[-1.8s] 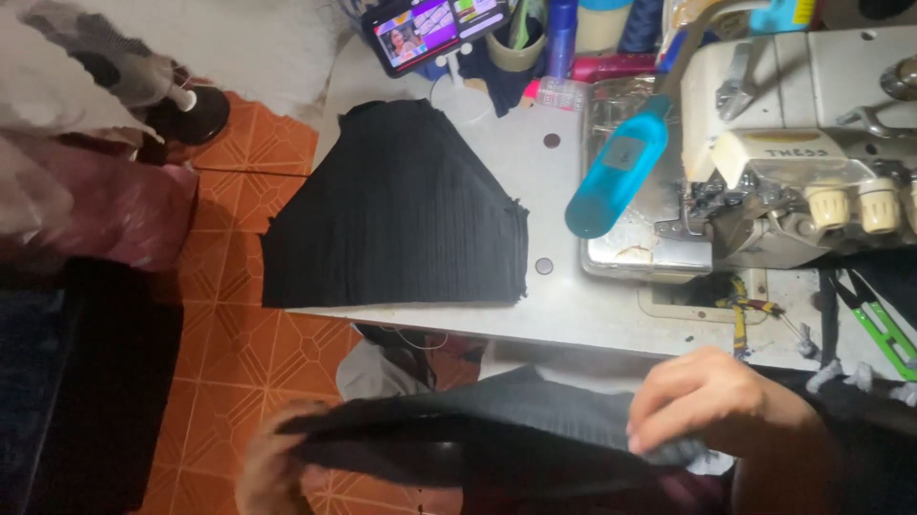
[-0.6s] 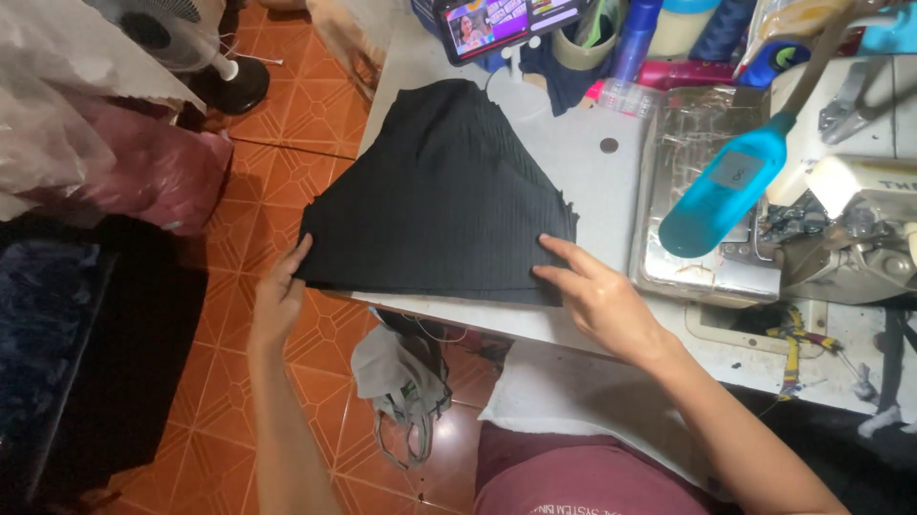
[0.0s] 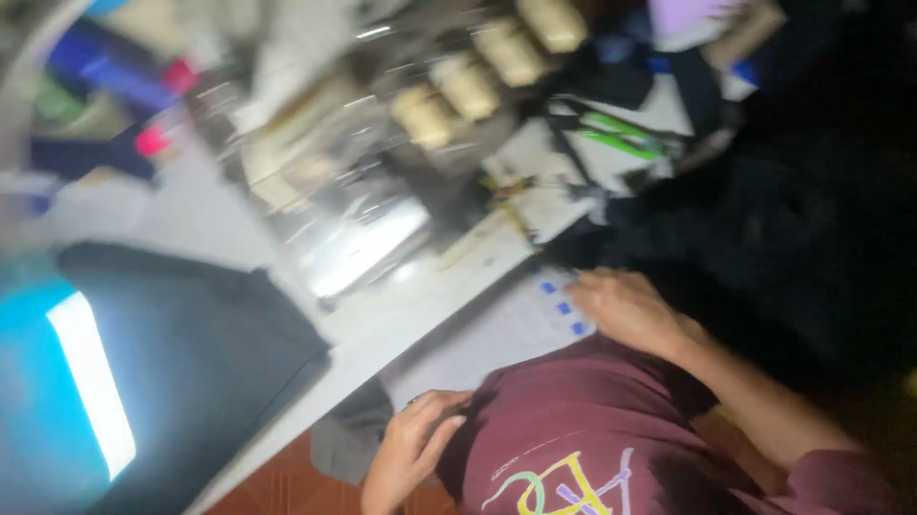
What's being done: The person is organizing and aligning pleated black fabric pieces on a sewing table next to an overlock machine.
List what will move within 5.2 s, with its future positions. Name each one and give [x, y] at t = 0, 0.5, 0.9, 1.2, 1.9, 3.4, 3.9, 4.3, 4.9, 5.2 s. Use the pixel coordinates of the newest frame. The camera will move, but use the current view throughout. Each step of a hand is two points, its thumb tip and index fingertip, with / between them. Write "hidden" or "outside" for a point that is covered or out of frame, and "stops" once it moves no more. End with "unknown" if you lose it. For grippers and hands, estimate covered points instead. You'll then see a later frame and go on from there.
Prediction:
black pleated fabric piece: hidden hidden [768, 308] [729, 338] [495, 318] [391, 378] [431, 273] [442, 272] [446, 275] [430, 269]
left hand: [459, 423]/[469, 402] [558, 365]/[561, 356] [595, 345]/[600, 338] [695, 345]/[686, 273] [479, 308]/[454, 349] [263, 399]/[294, 362] [402, 217]/[378, 197] [415, 220]/[390, 171] [409, 219]/[389, 180] [359, 214]/[360, 180]
right hand: [580, 307]/[570, 300] [770, 328]/[770, 290] [788, 310]/[762, 290] [703, 294]/[701, 305] [518, 323]/[492, 258] [490, 384]/[461, 358] [511, 346]/[495, 343] [518, 339]/[542, 344] [519, 340]/[532, 341] [523, 337]/[505, 332]

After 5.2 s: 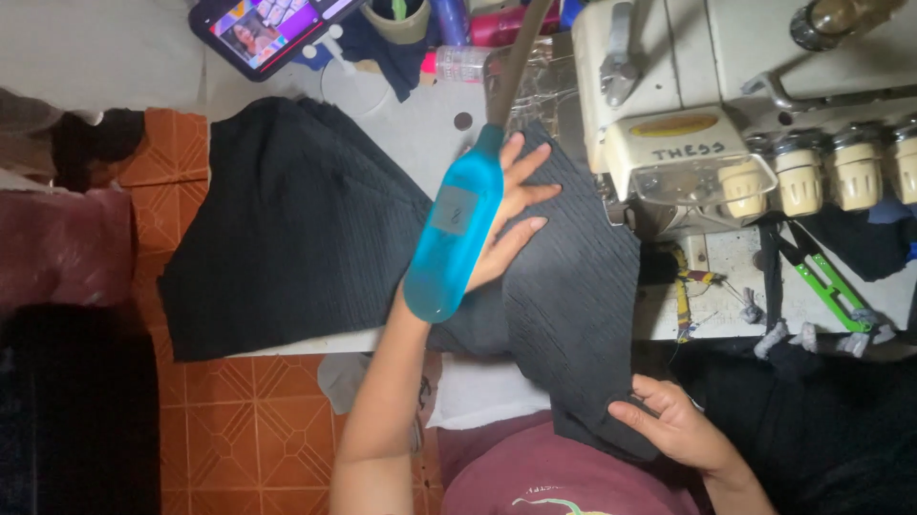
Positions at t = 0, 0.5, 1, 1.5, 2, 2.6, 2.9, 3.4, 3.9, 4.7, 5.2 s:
black pleated fabric piece: [566, 300] [547, 306] [536, 320] [567, 294] [584, 312] [579, 323] [551, 347] [445, 374] [452, 306] [452, 301] [491, 305]
left hand: [543, 223]/[561, 191] [521, 261]/[474, 179] [428, 210]/[411, 203] [347, 191]/[336, 180] [330, 178]/[356, 171] [412, 213]/[405, 212] [398, 250]/[407, 244] [203, 241]/[209, 230] [338, 194]/[332, 191] [360, 217]/[338, 226] [340, 218]/[328, 222]
right hand: [613, 406]/[593, 389] [592, 416]/[573, 407] [635, 382]/[622, 364] [720, 329]/[708, 302] [759, 329]/[755, 313] [714, 362]/[705, 351] [692, 387]/[679, 378] [650, 405]/[630, 391] [606, 355]/[600, 342] [621, 385]/[590, 368] [746, 403]/[728, 377]

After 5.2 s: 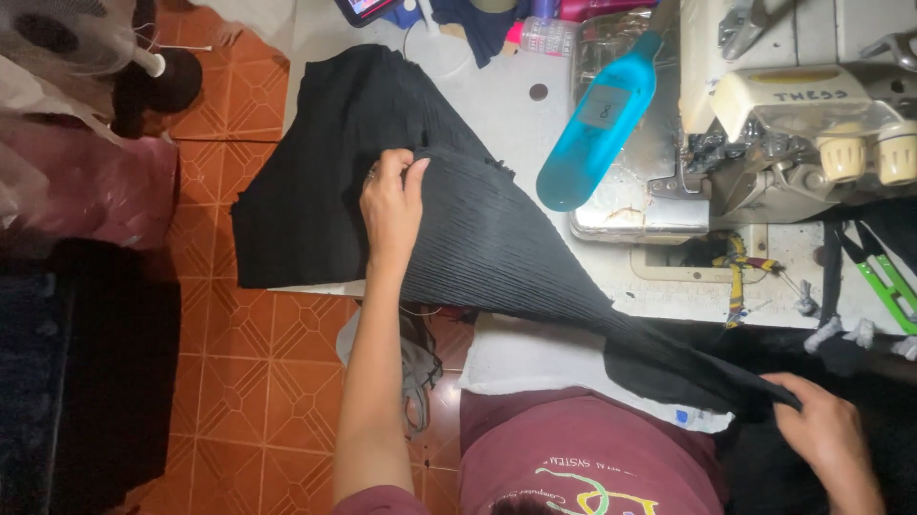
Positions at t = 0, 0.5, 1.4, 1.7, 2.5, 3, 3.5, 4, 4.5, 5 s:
black pleated fabric piece: [545, 272] [519, 272] [443, 278] [408, 284] [394, 229] [364, 239] [390, 235] [387, 237] [389, 240] [376, 232]
left hand: [423, 161]/[411, 164] [266, 39]/[253, 39] [308, 266]/[329, 262] [375, 238]/[338, 224] [333, 154]/[318, 159] [319, 163]/[313, 178] [330, 153]/[312, 158] [334, 153]/[320, 159] [337, 171]/[323, 153] [292, 208]/[288, 179]
right hand: [781, 404]/[764, 377] [829, 320]/[832, 334] [717, 331]/[711, 292] [523, 321]/[519, 303] [522, 278]/[527, 244] [515, 278]/[513, 265] [531, 259]/[520, 250] [519, 254]/[511, 276] [508, 263]/[516, 278] [508, 261]/[519, 280]

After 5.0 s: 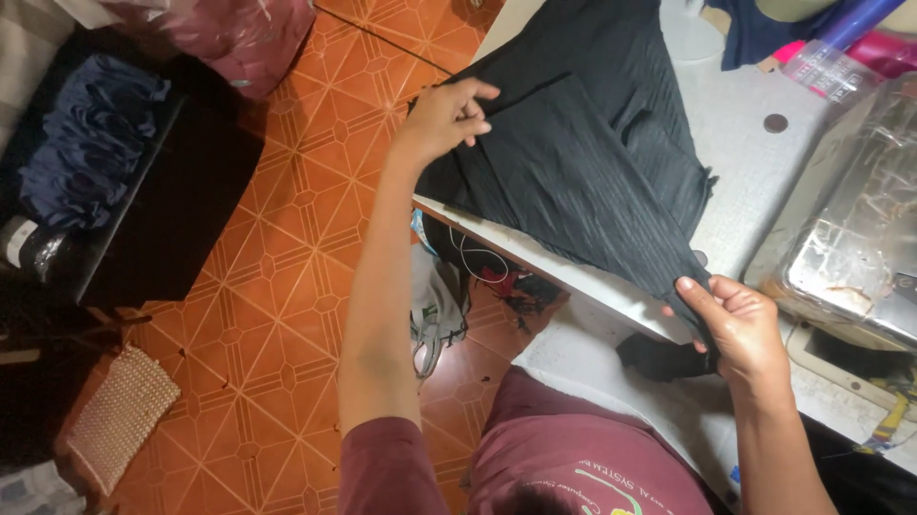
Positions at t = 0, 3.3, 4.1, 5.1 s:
black pleated fabric piece: [587, 193] [832, 227] stops
left hand: [488, 129]/[498, 99] [872, 500]/[900, 499] [849, 483]/[880, 485] outside

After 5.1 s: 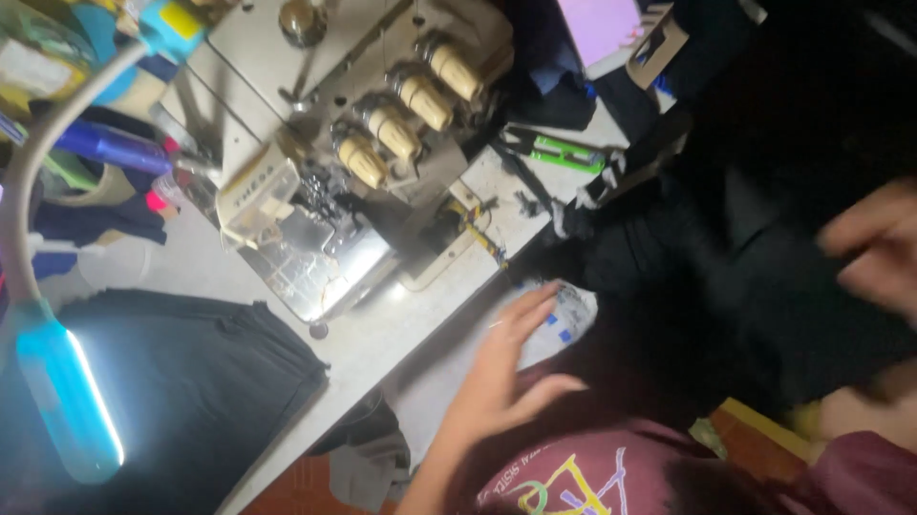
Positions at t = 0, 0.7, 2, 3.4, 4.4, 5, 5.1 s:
black pleated fabric piece: [795, 300] [471, 343] [764, 291] [415, 391] [391, 321] [397, 309] [394, 307]
left hand: [578, 385]/[553, 302] [401, 438]/[394, 396] [580, 395]/[587, 355] [383, 506]/[361, 459] [348, 298]/[321, 275] [327, 267]/[301, 240] [317, 258]/[284, 227]
right hand: [837, 261]/[824, 238] [576, 259]/[550, 260] [821, 210]/[842, 236] [505, 294]/[440, 300] [511, 370]/[503, 381] [499, 377]/[526, 372] [499, 373]/[532, 362]

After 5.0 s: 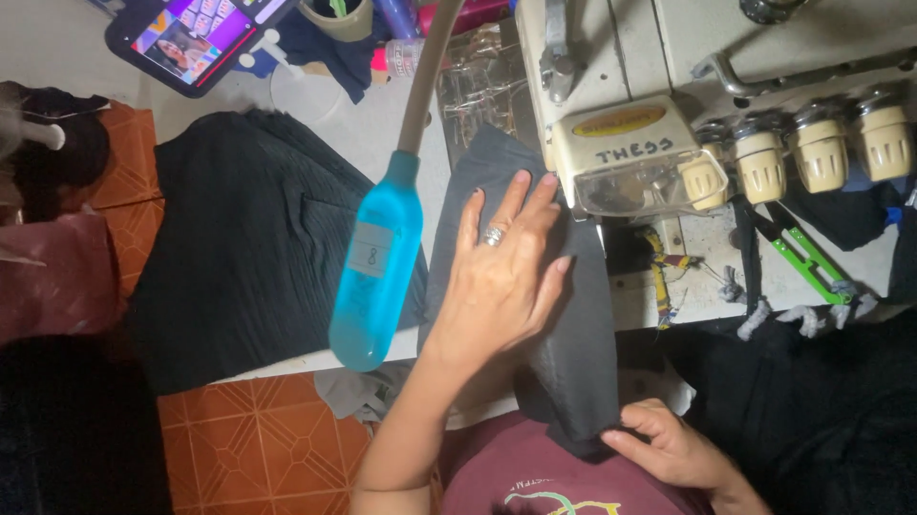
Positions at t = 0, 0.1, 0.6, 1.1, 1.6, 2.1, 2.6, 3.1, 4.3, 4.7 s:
black pleated fabric piece: [566, 322] [564, 319] [540, 281] [527, 230] [525, 228] [553, 271] [559, 265] [542, 240] [505, 159] [473, 127]
left hand: [564, 258]/[556, 217] [555, 242]/[547, 194] [534, 150]/[528, 91] [514, 46]/outside [476, 294]/[478, 307] [517, 310]/[542, 306] [553, 304]/[516, 316] [529, 220]/[497, 185] [540, 216]/[549, 167] [515, 156]/[532, 89]
right hand: [602, 435]/[630, 447] [602, 430]/[641, 442] [600, 380]/[587, 387] [606, 309]/[626, 336] [584, 305]/[641, 282] [628, 298]/[597, 277] [620, 314]/[610, 298] [600, 352]/[625, 286] [589, 285]/[576, 254] [580, 309]/[566, 281]

